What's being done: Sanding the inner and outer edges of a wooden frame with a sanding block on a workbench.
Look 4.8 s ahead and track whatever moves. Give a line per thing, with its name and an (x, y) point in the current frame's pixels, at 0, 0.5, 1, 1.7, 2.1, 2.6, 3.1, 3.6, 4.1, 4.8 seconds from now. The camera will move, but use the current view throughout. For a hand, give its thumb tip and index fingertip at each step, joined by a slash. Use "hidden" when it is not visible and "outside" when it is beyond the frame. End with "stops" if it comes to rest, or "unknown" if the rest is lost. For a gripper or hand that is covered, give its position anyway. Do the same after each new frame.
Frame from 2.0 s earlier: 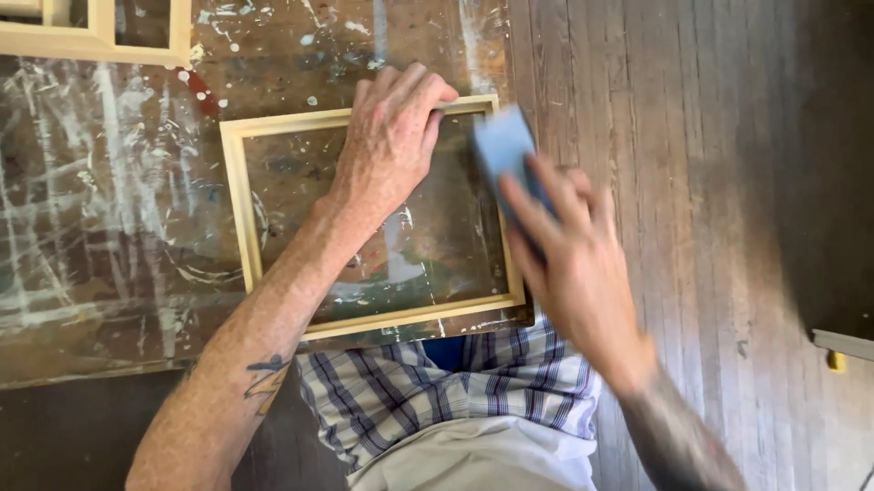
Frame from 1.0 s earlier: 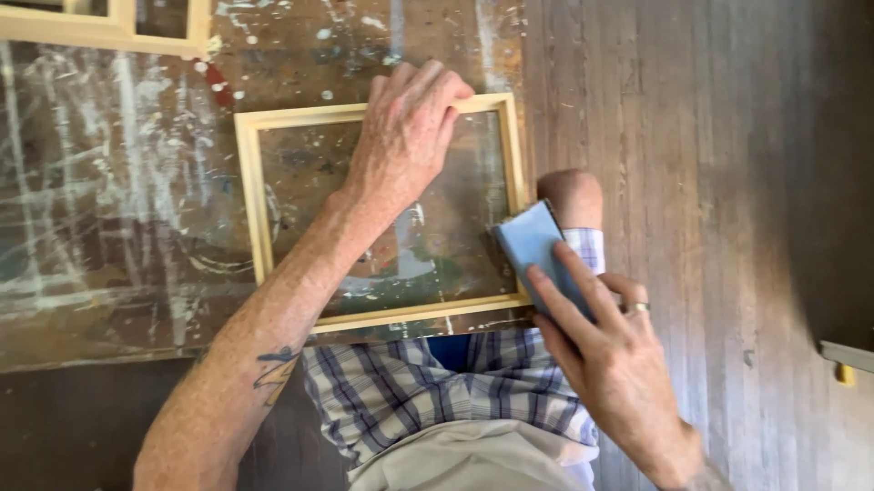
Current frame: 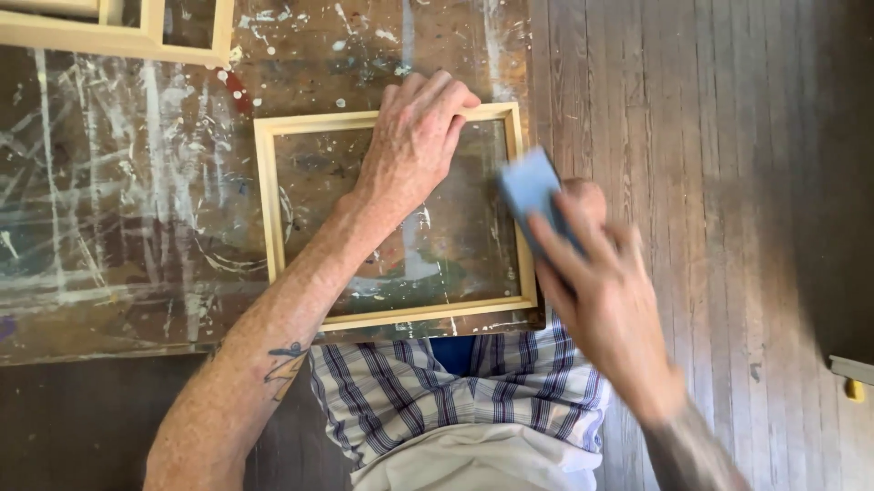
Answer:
light wooden frame: (396, 218) (398, 218) (393, 216) (391, 213) (391, 217) (391, 217) (389, 213) (393, 203) (408, 177) (411, 177)
blue sanding block: (563, 245) (550, 191) (547, 173) (579, 309) (683, 353) (664, 340) (670, 357) (672, 345) (573, 207) (540, 207)
left hand: (457, 118)/(467, 106) (458, 118)/(468, 104) (456, 118)/(466, 104) (458, 114)/(465, 103) (460, 201)/(478, 150) (471, 195)/(521, 153) (512, 313)/(532, 275) (405, 102)/(404, 71) (431, 84)/(436, 29) (451, 60)/(457, 44)
right hand: (536, 260)/(536, 205) (531, 209)/(527, 158) (529, 196)/(525, 147) (559, 334)/(551, 279) (674, 367)/(691, 324) (655, 354)/(667, 315) (660, 372)/(675, 330) (657, 356)/(675, 309) (552, 222)/(552, 166) (522, 217)/(519, 165)

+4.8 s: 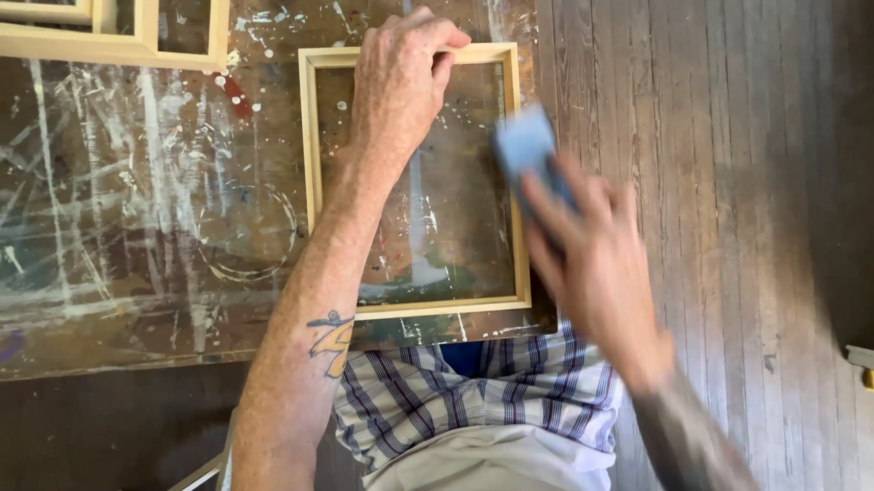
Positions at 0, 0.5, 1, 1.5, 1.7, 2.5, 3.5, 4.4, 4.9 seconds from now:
light wooden frame: (417, 180) (416, 181) (417, 176) (420, 172) (418, 176) (418, 179) (420, 177) (433, 185) (428, 189)
blue sanding block: (550, 211) (540, 169) (538, 143) (543, 140) (559, 315) (541, 151) (534, 153) (552, 191) (559, 249)
left hand: (455, 58)/(461, 43) (458, 55)/(463, 38) (456, 52)/(463, 37) (457, 49)/(467, 39) (463, 53)/(464, 43) (460, 54)/(463, 42) (466, 52)/(467, 42) stops
right hand: (532, 222)/(528, 169) (524, 184)/(520, 130) (517, 159)/(519, 103) (520, 156)/(519, 101) (529, 337)/(529, 280) (523, 174)/(518, 122) (511, 147)/(515, 90) (526, 186)/(527, 116) (533, 239)/(530, 172)

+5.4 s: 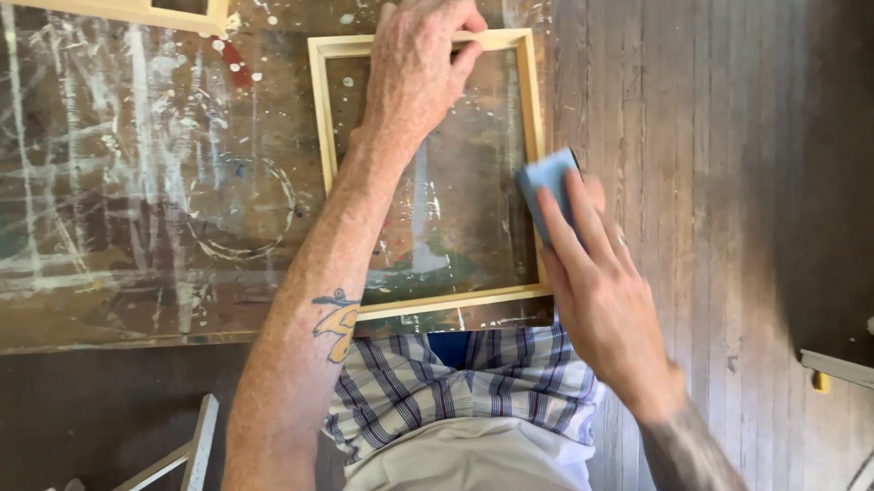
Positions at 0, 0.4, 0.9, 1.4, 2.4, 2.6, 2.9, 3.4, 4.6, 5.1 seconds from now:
light wooden frame: (433, 172) (431, 175) (431, 175) (431, 172) (431, 175) (431, 163) (431, 163) (429, 171) (394, 184) (382, 180)
blue sanding block: (574, 252) (564, 229) (561, 228) (568, 235) (654, 137) (669, 230) (670, 260) (671, 284) (644, 244) (565, 279)
left hand: (480, 46)/(474, 32) (480, 47)/(476, 32) (478, 47)/(474, 36) (481, 46)/(474, 36) (465, 59)/(472, 30) (448, 101)/(470, 35) (453, 165)/(484, 114) (478, 172)/(531, 122) (390, 86)/(388, 32) (455, 85)/(470, 66)
right hand: (541, 241)/(540, 180) (540, 227)/(533, 162) (535, 230)/(529, 168) (541, 235)/(534, 174) (634, 128)/(654, 53) (662, 214)/(681, 162) (665, 248)/(683, 201) (666, 270)/(682, 223) (614, 243)/(627, 172) (536, 287)/(530, 221)

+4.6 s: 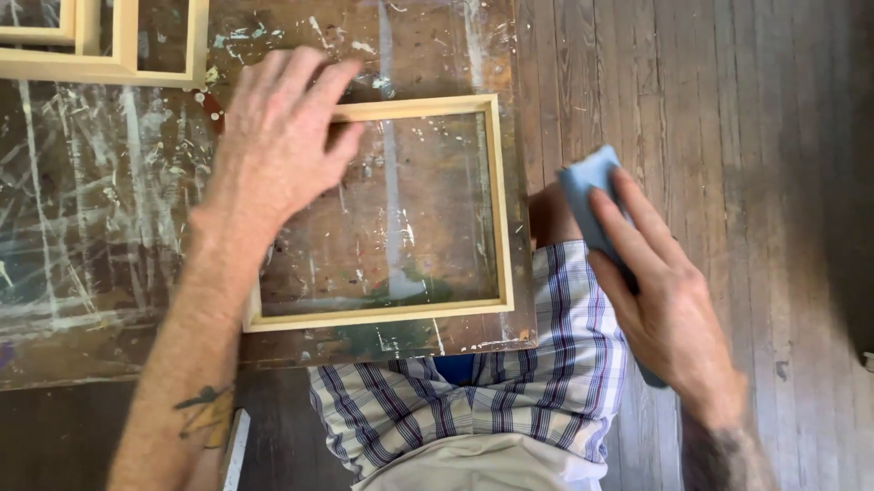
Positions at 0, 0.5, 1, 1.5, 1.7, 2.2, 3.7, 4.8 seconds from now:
blue sanding block: (623, 265) (544, 303) (543, 323) (542, 331) (522, 178) (523, 182) (528, 263) (534, 295)
left hand: (365, 120)/(358, 70) (434, 110)/(446, 91) (433, 113)/(446, 91) (436, 114)/(447, 89) (431, 111)/(445, 96) (447, 109)/(448, 97) stops
right hand: (592, 264)/(599, 191) (518, 311)/(503, 246) (515, 318)/(501, 256) (517, 323)/(502, 266) (496, 192)/(489, 129) (498, 194)/(494, 130) (506, 267)/(496, 205) (505, 287)/(493, 228)

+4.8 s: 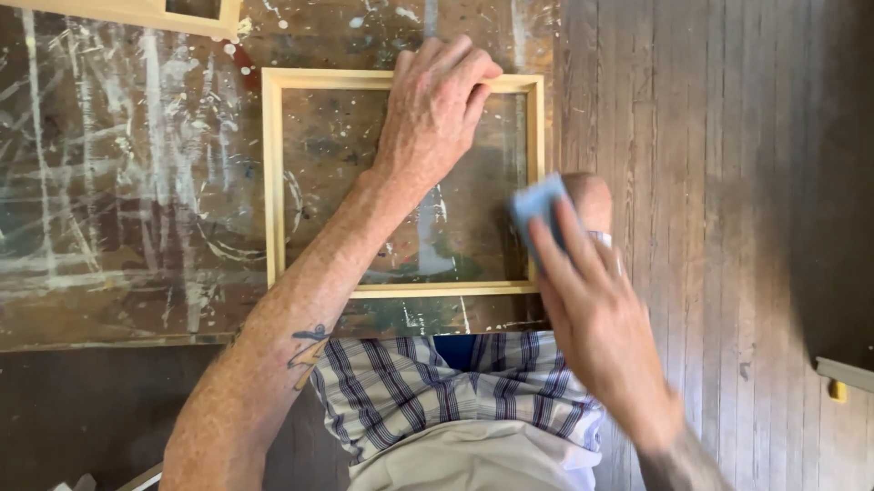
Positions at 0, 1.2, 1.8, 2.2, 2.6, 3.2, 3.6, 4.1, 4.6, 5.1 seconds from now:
light wooden frame: (404, 183) (399, 188) (398, 182) (400, 189) (404, 181) (403, 189) (397, 181) (387, 179) stops
blue sanding block: (571, 276) (564, 197) (576, 297) (628, 152) (663, 274) (673, 298) (674, 299) (573, 243) (566, 241) (566, 236)
left hand: (485, 86)/(486, 79) (483, 89)/(485, 78) (486, 89)/(485, 78) (481, 98)/(488, 76) (456, 159)/(490, 105) (487, 212)/(544, 172) (490, 227)/(540, 196) (477, 79)/(497, 68) (470, 73)/(487, 46) (468, 72)/(485, 47)
right hand: (539, 267)/(534, 207) (535, 202)/(538, 135) (542, 299)/(537, 240) (611, 148)/(626, 71) (660, 257)/(678, 213) (669, 281)/(686, 239) (663, 289)/(682, 237) (552, 244)/(533, 177) (536, 245)/(529, 183) (533, 238)/(529, 175)

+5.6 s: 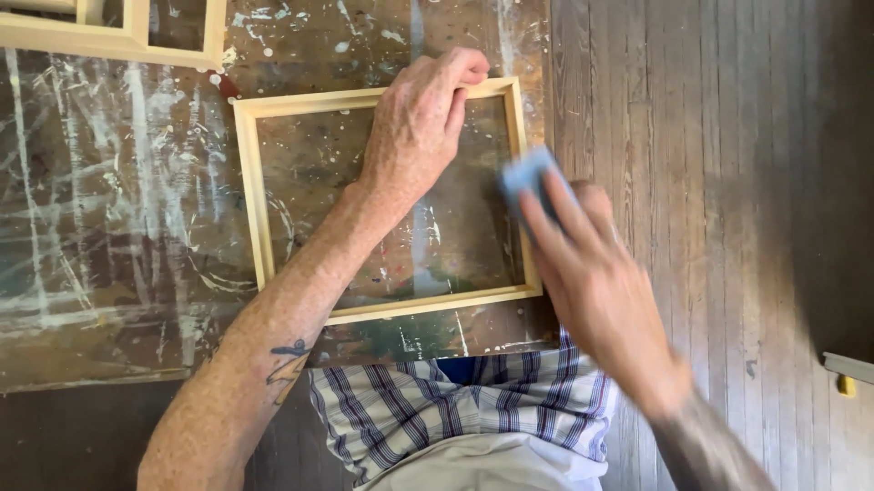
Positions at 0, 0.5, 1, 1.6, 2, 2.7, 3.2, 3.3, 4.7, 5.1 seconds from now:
blue sanding block: (565, 248) (562, 232) (563, 228) (552, 170) (558, 204) (637, 174) (666, 269) (664, 268) (569, 275) (570, 294)
left hand: (462, 91)/(479, 71) (463, 92)/(480, 70) (464, 90)/(481, 68) (463, 90)/(484, 65) (465, 85)/(484, 66) (461, 91)/(486, 60) (467, 184)/(504, 140) (486, 185)/(525, 145) (467, 127)/(492, 61) (472, 124)/(492, 60)
right hand: (535, 247)/(527, 183) (530, 229)/(521, 167) (533, 231)/(525, 169) (520, 171)/(517, 107) (528, 206)/(523, 144) (614, 172)/(631, 97) (657, 255)/(670, 209) (653, 256)/(667, 211) (531, 284)/(527, 216) (530, 301)/(530, 231)

